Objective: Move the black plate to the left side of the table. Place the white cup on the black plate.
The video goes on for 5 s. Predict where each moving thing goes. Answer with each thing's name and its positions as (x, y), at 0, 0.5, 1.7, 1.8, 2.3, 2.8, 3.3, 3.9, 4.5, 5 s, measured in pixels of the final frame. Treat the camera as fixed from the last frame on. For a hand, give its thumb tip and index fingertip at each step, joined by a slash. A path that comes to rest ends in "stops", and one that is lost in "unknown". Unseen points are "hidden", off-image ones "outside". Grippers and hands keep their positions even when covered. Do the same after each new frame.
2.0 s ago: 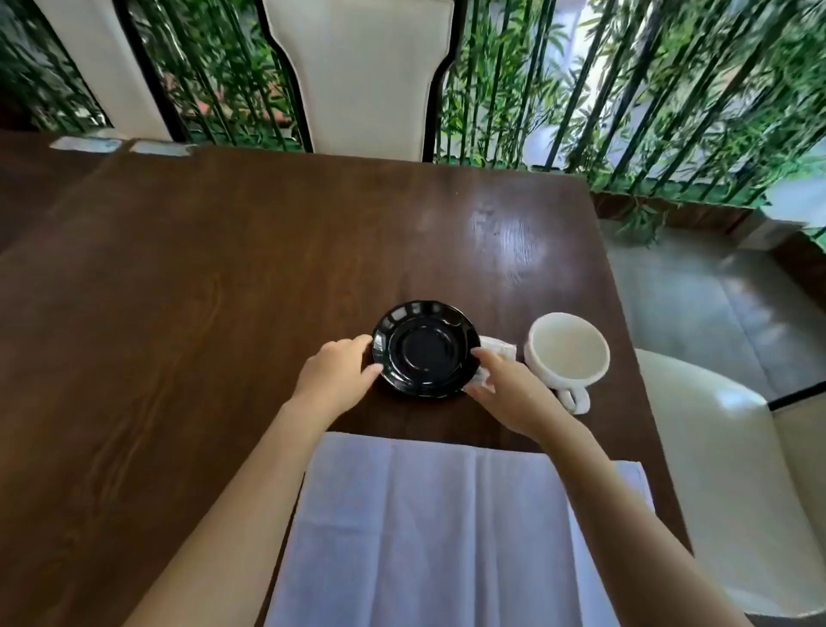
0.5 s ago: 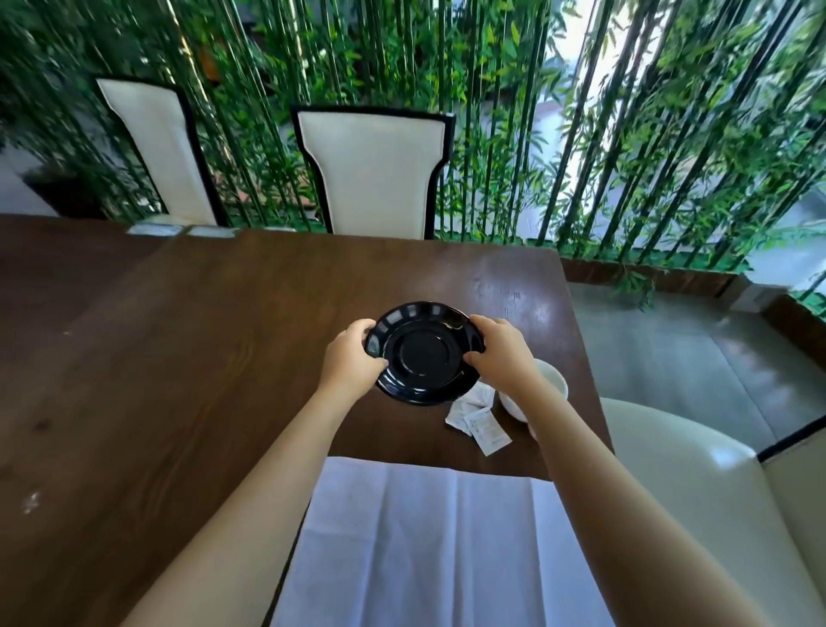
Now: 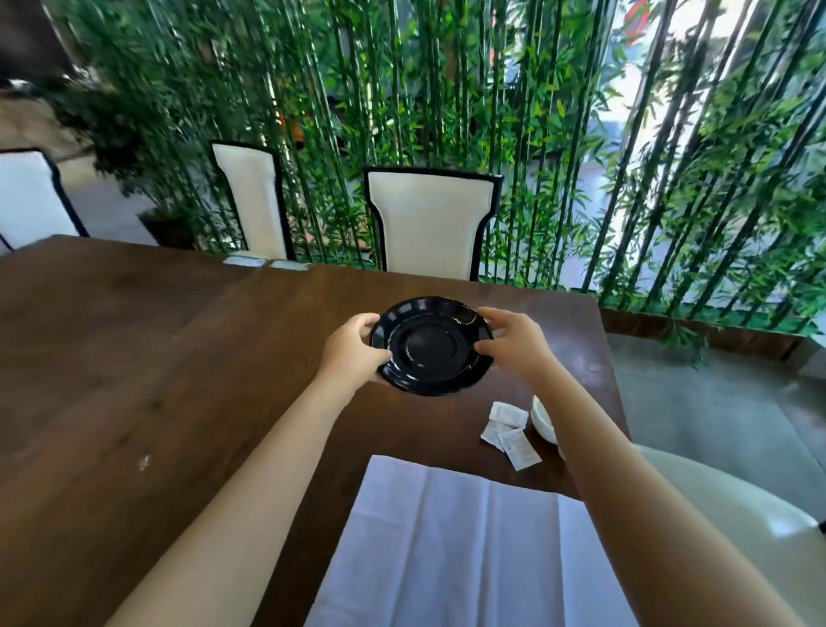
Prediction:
black plate: (431, 346) (304, 400) outside outside outside outside outside stops
white cup: (543, 420) (543, 420) (543, 420) (543, 420) (543, 420) (543, 420) (543, 420) (543, 420) (543, 420) (562, 416)
left hand: (388, 354)/(381, 316) (251, 424)/(232, 381) outside outside outside outside outside/(279, 591) (485, 557)/(482, 521) (514, 451)/(519, 432) (550, 442)/(540, 396)
right hand: (484, 347)/(465, 319) (357, 385)/(343, 347) outside/(196, 604) outside/(200, 598) outside/(206, 598) outside/(250, 583) (379, 615)/(392, 576) (578, 573)/(583, 543) (582, 486)/(592, 481) (559, 448)/(575, 458)

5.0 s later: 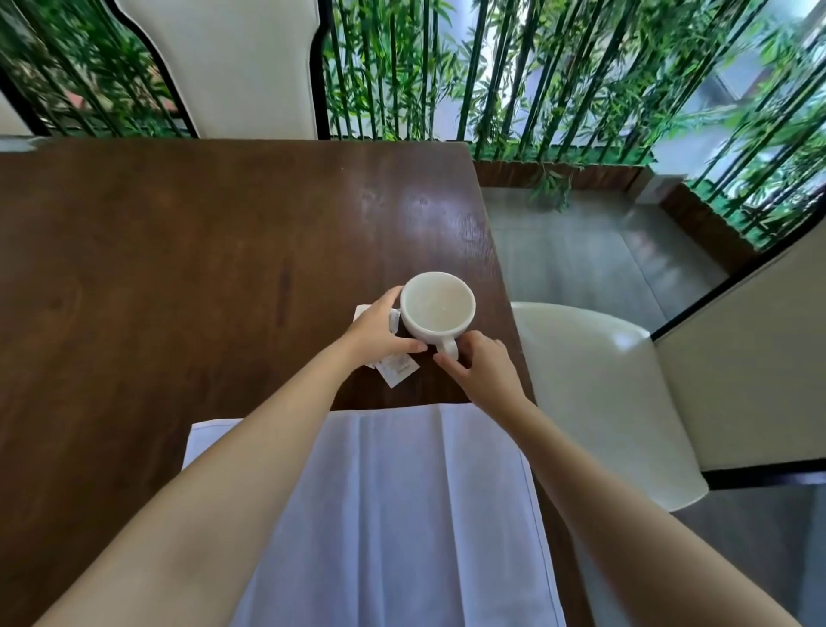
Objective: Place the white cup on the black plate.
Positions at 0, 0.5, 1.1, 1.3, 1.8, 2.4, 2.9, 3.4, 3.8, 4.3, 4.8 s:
white cup: (438, 308) (438, 309) (425, 285) (390, 274) (24, 403) outside outside outside outside outside outside
left hand: (427, 344)/(410, 288) (435, 344)/(417, 291) (430, 327)/(397, 264) (404, 339)/(352, 256) (27, 560)/outside outside outside outside outside outside outside
right hand: (437, 350)/(456, 355) (443, 349)/(444, 360) (452, 323)/(442, 351) (428, 328)/(413, 359) (87, 528)/(96, 590) outside outside outside outside outside outside

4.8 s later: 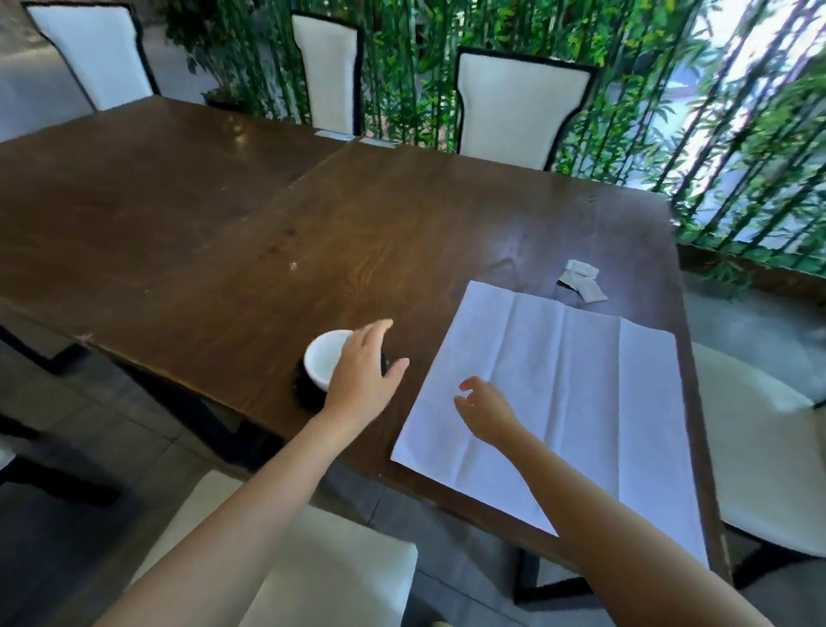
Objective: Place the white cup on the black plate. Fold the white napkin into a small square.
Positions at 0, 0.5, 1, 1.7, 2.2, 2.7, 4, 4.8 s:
white cloth napkin: (555, 401) (555, 401) (546, 415) (598, 455) (576, 441) (576, 455) (550, 450) (526, 328)
left hand: (405, 353)/(389, 314) (434, 438)/(407, 404) (434, 407)/(443, 419) (688, 400)/(672, 402) (758, 526)/(740, 498) (674, 513)/(635, 485) (506, 470)/(511, 467) (491, 256)/(492, 265)
right hand: (457, 392)/(462, 384) (522, 486)/(533, 450) (529, 468)/(529, 440) (623, 333)/(598, 341) (709, 366)/(683, 356) (703, 388)/(663, 376) (565, 365)/(556, 364) (657, 303)/(663, 303)

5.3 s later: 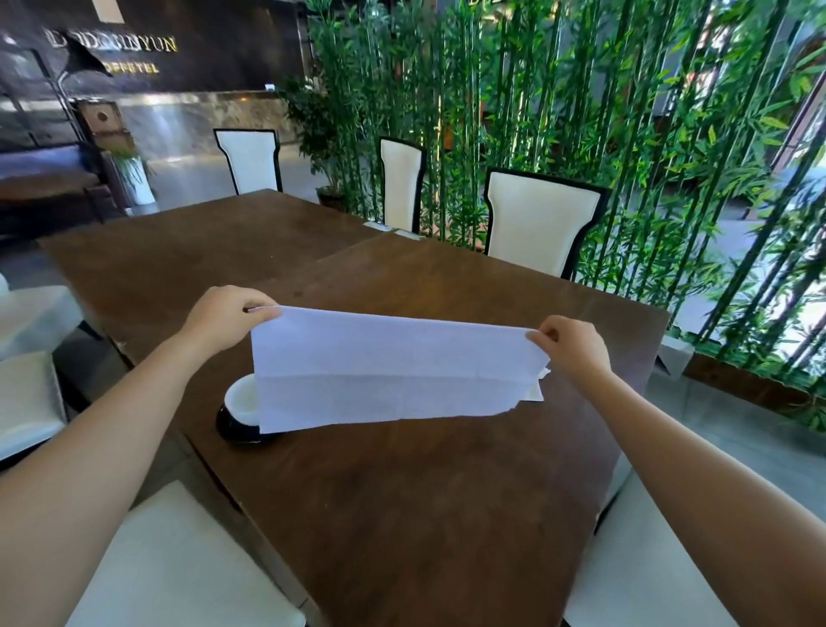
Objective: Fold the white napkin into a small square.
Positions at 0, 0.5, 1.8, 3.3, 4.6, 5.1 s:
white cloth napkin: (398, 368) (404, 466) (401, 497) (401, 502) (398, 496) (404, 492)
left hand: (277, 309)/(279, 313) (262, 484)/(264, 489) (345, 500)/(342, 475) (332, 497)/(312, 472) (291, 492)/(283, 486) (392, 491)/(388, 485)
right hand: (534, 332)/(540, 343) (543, 429)/(541, 429) (433, 461)/(432, 436) (442, 477)/(444, 448) (499, 460)/(499, 461) (434, 494)/(435, 496)

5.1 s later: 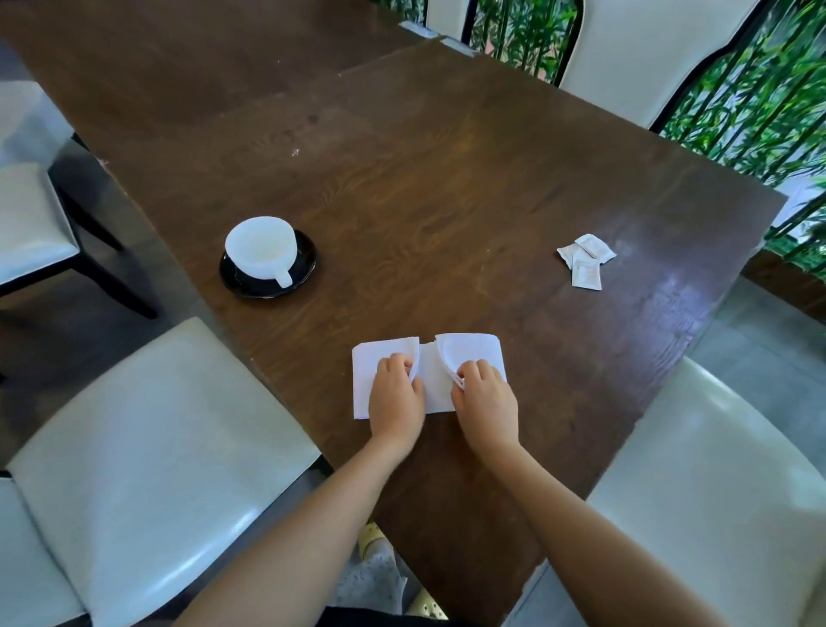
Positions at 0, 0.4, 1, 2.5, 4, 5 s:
white cloth napkin: (430, 372) (431, 372) (429, 375) (429, 382) (464, 380) (467, 378)
left hand: (417, 370)/(412, 364) (428, 366)/(422, 361) (426, 403)/(419, 367) (382, 398)/(366, 377) (441, 374)/(442, 338) (465, 384)/(455, 345)
right hand: (462, 379)/(463, 380) (456, 399)/(461, 399) (451, 392)/(450, 356) (459, 395)/(472, 356) (492, 366)/(493, 363) (481, 374)/(487, 339)

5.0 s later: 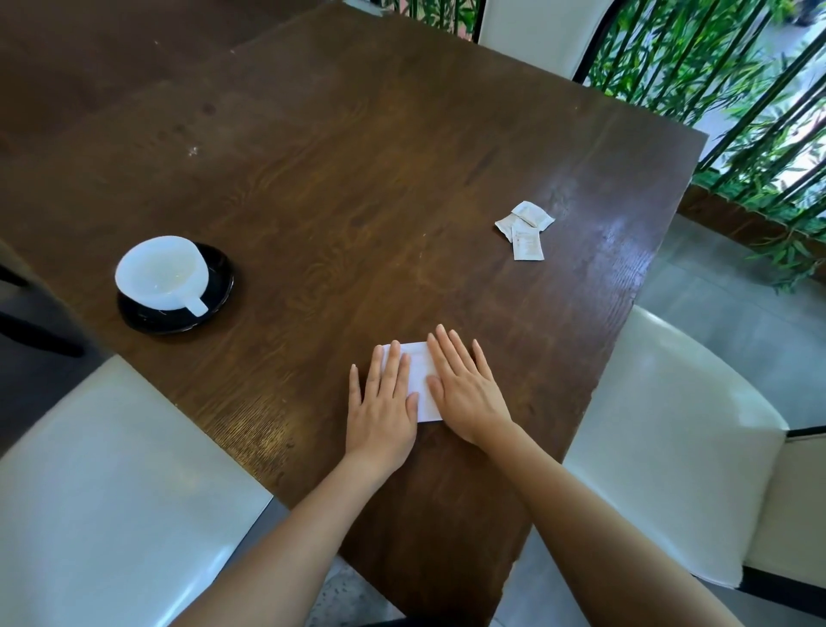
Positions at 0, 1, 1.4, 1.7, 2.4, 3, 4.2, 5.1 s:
white cloth napkin: (418, 380) (414, 383) (427, 371) (434, 353) (410, 416) (375, 401) (423, 415) (402, 407)
left hand: (415, 390)/(400, 348) (392, 362)/(373, 354) (410, 348)/(407, 342) (424, 340)/(409, 333) (387, 387)/(371, 365) (324, 372)/(325, 349) (378, 387)/(389, 343) (457, 438)/(442, 396)
right hand: (433, 372)/(434, 334) (430, 372)/(455, 332) (442, 349)/(458, 326) (461, 324)/(475, 306) (435, 381)/(440, 379) (403, 366)/(403, 357) (419, 374)/(417, 377) (446, 386)/(442, 387)

